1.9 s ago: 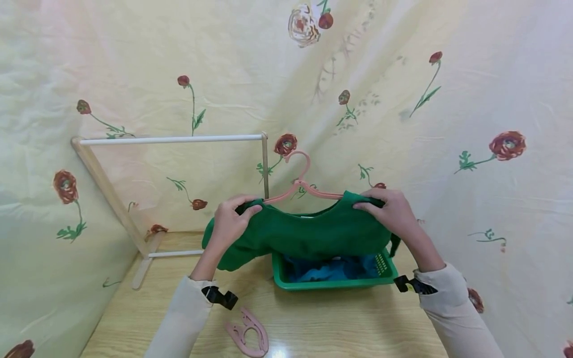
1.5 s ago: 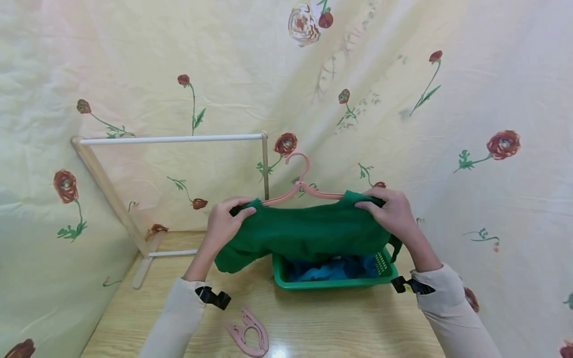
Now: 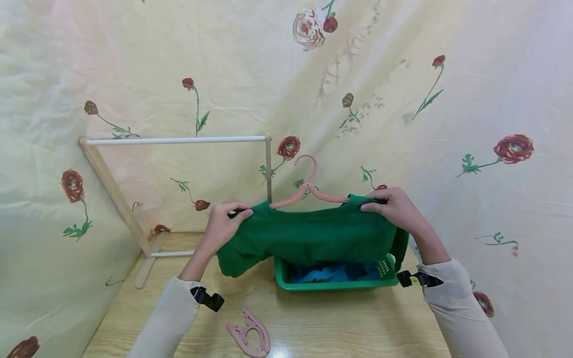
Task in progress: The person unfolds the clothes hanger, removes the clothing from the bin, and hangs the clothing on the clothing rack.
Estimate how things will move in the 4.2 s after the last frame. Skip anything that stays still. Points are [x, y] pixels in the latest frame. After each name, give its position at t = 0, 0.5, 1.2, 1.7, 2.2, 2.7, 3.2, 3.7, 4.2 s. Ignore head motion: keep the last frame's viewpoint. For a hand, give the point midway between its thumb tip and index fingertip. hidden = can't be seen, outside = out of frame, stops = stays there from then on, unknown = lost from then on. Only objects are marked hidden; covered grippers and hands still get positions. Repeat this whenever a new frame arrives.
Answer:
green T-shirt: [311, 234] [308, 234] [307, 233] [306, 233] [307, 234] [308, 235] [307, 233] [314, 214] [325, 190]
pink folding hanger: [307, 187] [303, 188] [302, 185] [302, 185] [303, 186] [307, 187] [306, 186] [316, 160] [333, 112]
left hand: [261, 210] [260, 210] [214, 182] [113, 162] [92, 160] [100, 160] [106, 161] stops
right hand: [371, 204] [368, 204] [367, 200] [367, 200] [369, 200] [373, 203] [371, 201] [381, 178] [400, 139]

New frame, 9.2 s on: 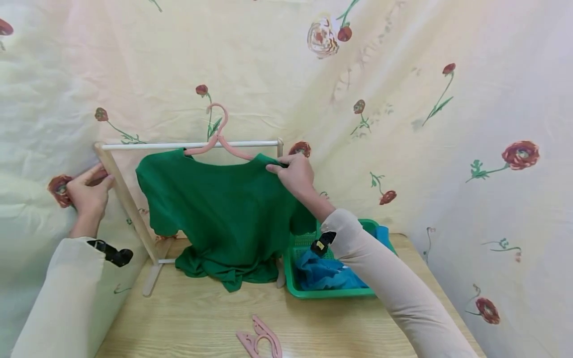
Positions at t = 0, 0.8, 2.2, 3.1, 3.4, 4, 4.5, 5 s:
green T-shirt: [224, 214] [219, 219] [216, 223] [217, 230] [213, 225] [213, 220] [210, 221] [209, 223]
pink folding hanger: [218, 137] [208, 149] [190, 161] [184, 180] [176, 173] [185, 161] [180, 163] [171, 166]
right hand: [277, 163] [265, 173] [244, 176] [238, 189] [236, 181] [240, 174] [234, 176] [224, 178]

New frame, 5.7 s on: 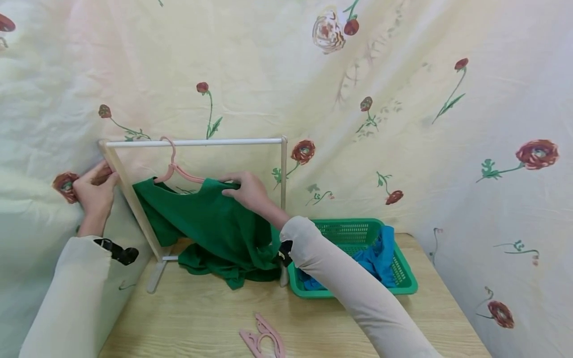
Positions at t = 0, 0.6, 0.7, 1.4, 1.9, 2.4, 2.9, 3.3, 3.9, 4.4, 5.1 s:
right hand: [229, 186] [230, 188] [230, 188] [233, 189] [236, 188] [252, 182] [281, 180] [298, 195] [292, 262] [280, 309] [277, 333]

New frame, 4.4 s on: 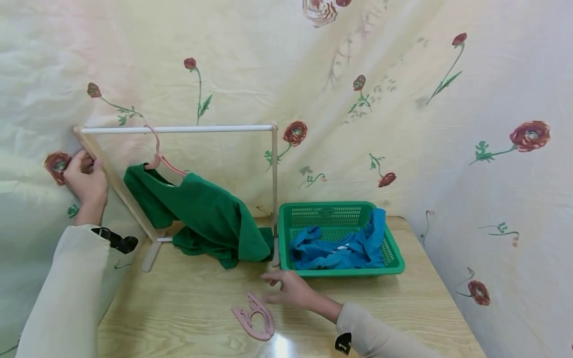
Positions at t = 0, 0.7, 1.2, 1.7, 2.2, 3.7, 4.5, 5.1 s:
pink folding hanger: [254, 317] [254, 317] [253, 320] [251, 317] [250, 314] [252, 311] [243, 293] [247, 266]
left hand: [104, 151] [104, 153] [101, 152] [101, 152] [101, 152] [100, 148] [86, 133] [90, 98]
right hand: [271, 289] [268, 312] [267, 318] [266, 320] [264, 317] [266, 316] [256, 295] [259, 269]

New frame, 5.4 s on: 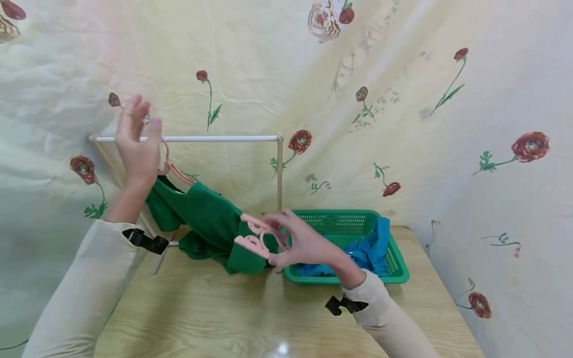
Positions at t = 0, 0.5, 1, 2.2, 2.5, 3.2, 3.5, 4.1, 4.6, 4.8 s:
pink folding hanger: [260, 237] [288, 189] [301, 177] [290, 186] [293, 192] [299, 200] [300, 202] [302, 207] [304, 205] [305, 200]
left hand: [157, 104] [237, 137] [286, 173] [284, 176] [287, 178] [296, 184] [295, 185] [288, 182] [281, 182] [281, 183]
right hand: [274, 240] [298, 193] [310, 180] [314, 181] [317, 183] [321, 186] [322, 188] [332, 187] [344, 193] [349, 190]

